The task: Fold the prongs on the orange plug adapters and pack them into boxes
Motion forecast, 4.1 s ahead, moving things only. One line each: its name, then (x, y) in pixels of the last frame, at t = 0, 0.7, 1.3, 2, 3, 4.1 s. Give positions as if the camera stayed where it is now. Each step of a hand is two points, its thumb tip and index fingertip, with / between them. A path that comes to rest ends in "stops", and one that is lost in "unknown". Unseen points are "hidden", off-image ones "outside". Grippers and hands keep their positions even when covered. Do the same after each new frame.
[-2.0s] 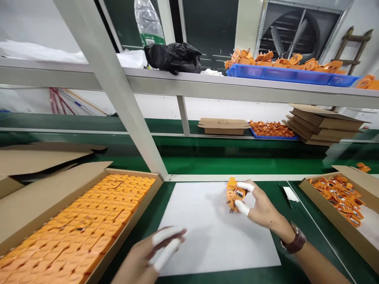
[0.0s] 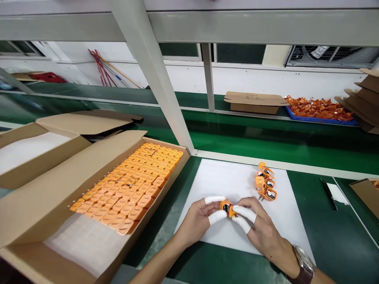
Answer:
left hand: (228, 214)/(228, 201) (228, 222)/(230, 211) (228, 220)/(232, 203) (226, 216)/(228, 204) (228, 216)/(230, 208) (231, 222)/(232, 214)
right hand: (240, 219)/(233, 207) (234, 221)/(226, 210) (240, 218)/(227, 207) (234, 222)/(227, 206) (234, 220)/(227, 206) (237, 218)/(237, 221)

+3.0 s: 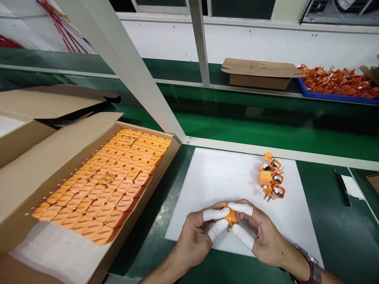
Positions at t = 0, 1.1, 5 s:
left hand: (228, 224)/(230, 214) (232, 232)/(233, 222) (218, 243)/(244, 242)
right hand: (235, 229)/(227, 211) (238, 221)/(239, 224) (289, 203)/(285, 194)

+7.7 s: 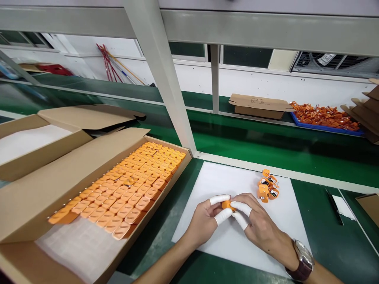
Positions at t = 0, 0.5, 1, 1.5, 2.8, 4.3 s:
orange plug adapter: (228, 206) (228, 203) (230, 208) (230, 209) (74, 209) (71, 222)
left hand: (233, 213)/(232, 198) (230, 209)/(228, 201) (231, 216)/(234, 206) (232, 214)/(232, 206) (76, 223)/(76, 200) (218, 220)/(230, 215)
right hand: (242, 214)/(228, 204) (237, 214)/(229, 202) (232, 213)/(229, 200) (233, 212)/(229, 202) (239, 213)/(234, 202) (285, 196)/(280, 187)

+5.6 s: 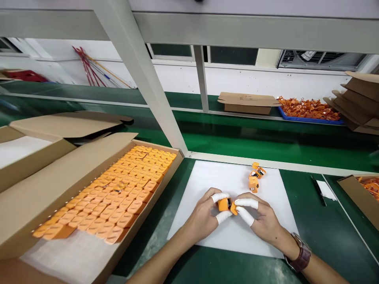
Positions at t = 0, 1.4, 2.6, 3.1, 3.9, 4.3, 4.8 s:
orange plug adapter: (226, 205) (228, 202) (232, 211) (230, 208) (232, 206) (231, 206) (233, 203)
right hand: (240, 210)/(233, 205) (243, 213)/(242, 201) (237, 216)/(234, 198) (242, 209)/(235, 197) (242, 212)/(239, 200) (242, 215)/(238, 202) (242, 212)/(236, 199)

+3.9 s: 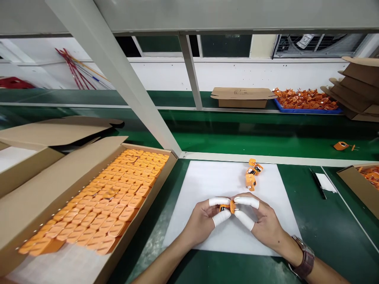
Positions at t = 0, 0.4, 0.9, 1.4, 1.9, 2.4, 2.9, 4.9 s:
orange plug adapter: (228, 207) (227, 208) (230, 204) (230, 209) (229, 214) (227, 217) (228, 218) (77, 241)
left hand: (232, 214)/(233, 204) (229, 209)/(228, 200) (230, 209)/(233, 196) (228, 212)/(232, 199) (228, 215)/(233, 199) (226, 215)/(232, 200) (226, 216)/(233, 203) (42, 255)/(41, 242)
right hand: (239, 213)/(234, 201) (238, 216)/(232, 204) (239, 212)/(230, 200) (233, 213)/(228, 197) (232, 213)/(227, 201) (230, 215)/(230, 208) (229, 214)/(233, 215) unknown

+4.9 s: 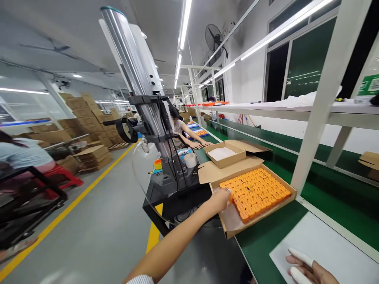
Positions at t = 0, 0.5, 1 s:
orange plug adapter: (229, 199) (228, 200) (224, 182)
empty cardboard box with white liner: (224, 154) (222, 156) (227, 142)
cardboard box of orange adapters: (252, 196) (246, 185) (242, 177)
left hand: (232, 196)/(232, 190) (223, 162)/(222, 159) (220, 153)/(217, 154)

